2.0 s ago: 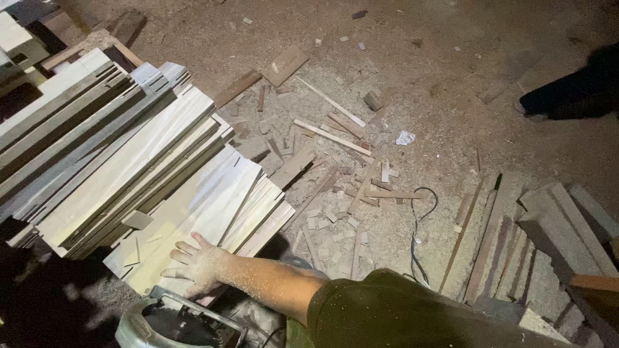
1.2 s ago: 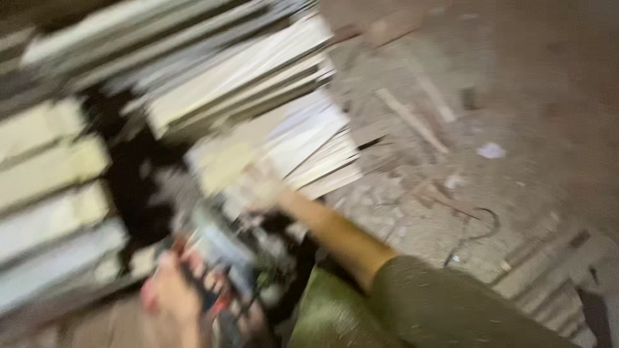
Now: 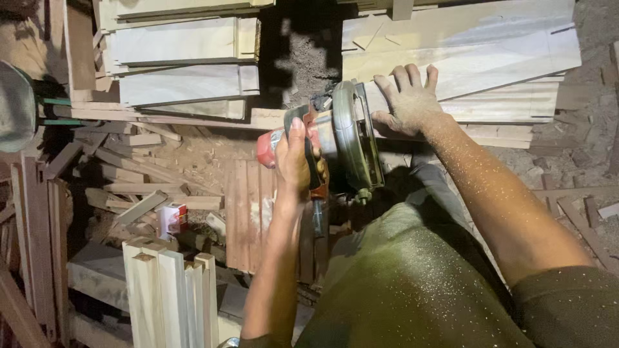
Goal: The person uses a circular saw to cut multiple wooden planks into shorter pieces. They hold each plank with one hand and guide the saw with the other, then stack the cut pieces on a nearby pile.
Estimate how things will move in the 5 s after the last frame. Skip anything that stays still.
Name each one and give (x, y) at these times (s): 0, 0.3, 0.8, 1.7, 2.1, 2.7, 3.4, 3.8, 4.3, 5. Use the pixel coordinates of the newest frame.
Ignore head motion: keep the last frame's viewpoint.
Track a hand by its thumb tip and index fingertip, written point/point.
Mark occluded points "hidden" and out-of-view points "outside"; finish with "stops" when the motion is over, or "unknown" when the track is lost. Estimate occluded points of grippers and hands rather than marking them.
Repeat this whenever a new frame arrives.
red and grey circular saw: (331, 143) (329, 143) (328, 140) (327, 128) (325, 127) (323, 123) (322, 112) (319, 96) (309, 111) (327, 151)
left hand: (292, 122)/(310, 138) (293, 119)/(310, 136) (292, 115)/(308, 131) (289, 105)/(308, 122) (286, 103)/(304, 122) (285, 96)/(304, 113) (283, 81)/(302, 102) (280, 61)/(297, 88) (272, 81)/(293, 106) (289, 131)/(310, 142)

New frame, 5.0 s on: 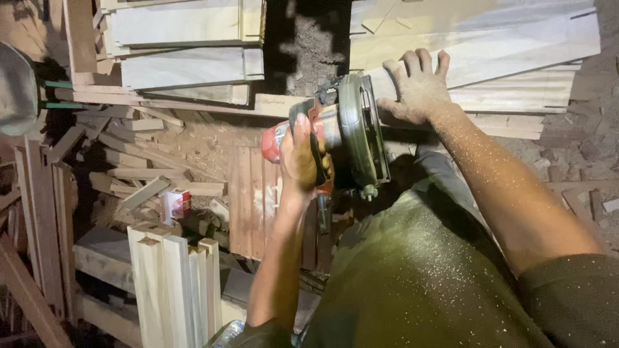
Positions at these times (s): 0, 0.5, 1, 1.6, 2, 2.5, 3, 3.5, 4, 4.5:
red and grey circular saw: (336, 137) (336, 127) (332, 113) (333, 111) (331, 99) (326, 78) (302, 125) (286, 176) (282, 197) (291, 199)
whitish notched wooden plank: (480, 55) (481, 55) (481, 52) (483, 52) (482, 53) (477, 59) (471, 61) (469, 65) (473, 58) (463, 83)
left hand: (296, 116)/(318, 127) (294, 105)/(315, 124) (291, 82)/(311, 104) (287, 81)/(310, 101) (286, 68)/(308, 91) (282, 35)/(304, 65) (254, 101)/(282, 114) (241, 170)/(266, 161) (234, 193)/(263, 187) (250, 187)/(275, 177)
right hand: (380, 104)/(389, 64) (381, 104)/(388, 63) (380, 102)/(389, 64) (381, 104)/(390, 66) (380, 106)/(390, 68) (379, 105)/(389, 67) (382, 100)/(384, 65) (384, 109)/(382, 73) (465, 20)/outside (429, 86)/(467, 56)

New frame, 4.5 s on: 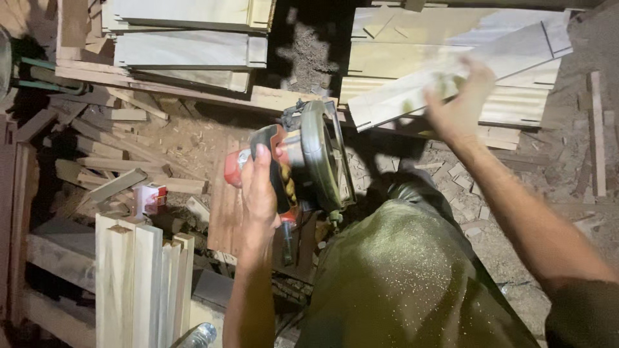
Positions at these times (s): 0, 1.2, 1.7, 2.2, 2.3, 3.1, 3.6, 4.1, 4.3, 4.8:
red and grey circular saw: (295, 164) (345, 115) (347, 109) (347, 104) (347, 103) (344, 93) (341, 85) (341, 76) (340, 71) (334, 49)
whitish notched wooden plank: (459, 75) (464, 58) stops
left hand: (258, 145)/(280, 143) (307, 95)/(324, 117) (311, 82)/(328, 107) (311, 80)/(327, 106) (312, 79)/(327, 104) (310, 67)/(323, 91) (307, 55)/(322, 81) (306, 44)/(322, 68) (304, 38)/(320, 63) (299, 4)/(315, 36)
right hand: (429, 76)/(463, 52) (378, 99)/(391, 58) stops

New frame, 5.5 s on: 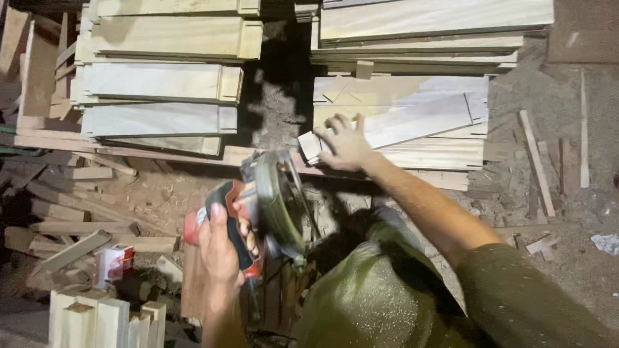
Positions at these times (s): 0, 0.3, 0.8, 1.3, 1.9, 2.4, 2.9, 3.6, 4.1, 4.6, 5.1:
red and grey circular saw: (253, 211) (252, 230) (245, 250) (275, 232) (298, 193) (303, 185) (302, 181) (299, 171) (299, 165) (298, 158) (298, 148)
whitish notched wooden plank: (393, 126) (396, 127) (395, 151) (401, 138) (408, 134) stops
left hand: (214, 206)/(242, 213) (203, 232)/(230, 228) (202, 246)/(226, 223) (245, 219)/(268, 220) (273, 182)/(287, 191) (268, 164)/(287, 179) (268, 159)/(285, 177) (264, 148)/(283, 164) (264, 139)/(282, 156) (262, 130)/(279, 148) (263, 118)/(281, 140)
right hand: (322, 156)/(318, 131) (328, 171)/(322, 133) (364, 173)/(357, 144) (341, 169)/(345, 127) (339, 166)/(343, 130) (339, 166)/(343, 131) (339, 165)/(344, 130) (340, 165)/(343, 131) stops

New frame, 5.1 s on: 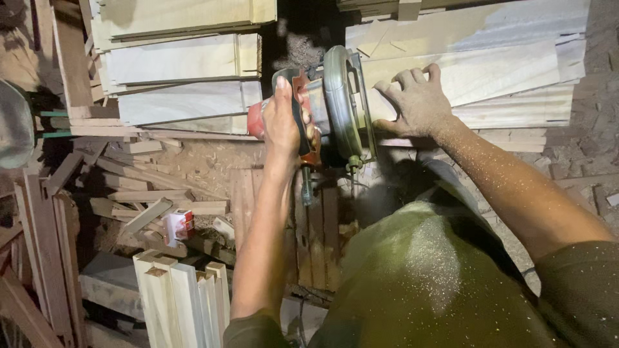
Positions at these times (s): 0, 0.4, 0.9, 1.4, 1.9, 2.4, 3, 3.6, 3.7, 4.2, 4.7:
red and grey circular saw: (320, 111) (318, 106) (295, 170) (281, 195) (296, 186) (300, 197) (301, 209) (298, 231) (297, 231) (305, 235) (305, 236)
whitish notched wooden plank: (464, 79) (467, 81) (459, 85) (448, 88) (459, 76) (455, 83) (367, 72) (171, 48) stops
left hand: (277, 79)/(301, 103) (273, 70)/(298, 97) (248, 154)/(278, 154) (231, 194)/(262, 187) (236, 207)/(267, 193) (244, 212)/(271, 200) (265, 214)/(282, 210) (263, 235)/(281, 231) (263, 236)/(284, 236) (272, 247)/(292, 247) (275, 253)/(300, 254)
right hand: (377, 126)/(379, 85) (379, 121)/(380, 84) (380, 115)/(380, 80) (377, 118)/(376, 82) (365, 127)/(347, 109) (403, 116)/(387, 73) (426, 93)/(409, 51) (272, 77)/(253, 29) (280, 45)/outside outside outside

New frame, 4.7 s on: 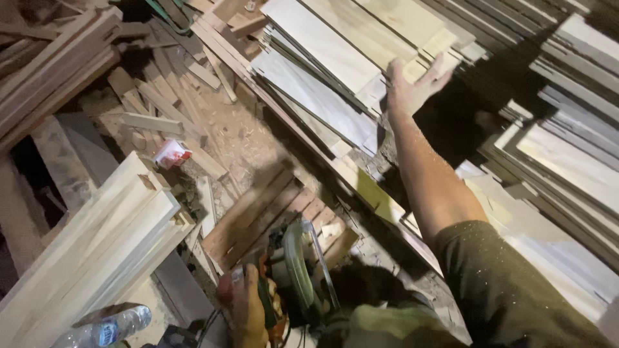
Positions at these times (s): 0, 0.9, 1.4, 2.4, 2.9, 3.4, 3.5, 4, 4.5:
red and grey circular saw: (283, 276) (288, 277) (300, 281) (368, 276) (414, 282) (426, 282) (429, 283) (428, 279) (430, 276)
yellowish grained wooden plank: hidden outside outside (526, 291) (528, 290) (530, 286) (531, 285) (534, 287) (536, 291)
left hand: (248, 267)/(266, 285) (252, 257)/(270, 259) (272, 252)/(289, 255) (354, 250)/(371, 250) (401, 249)/(404, 265) (414, 252)/(410, 266) (417, 254)/(412, 267) (415, 248)/(408, 266) (418, 247)/(419, 255)
right hand: (397, 64)/(442, 56) outside outside (437, 259)/(469, 231) stops

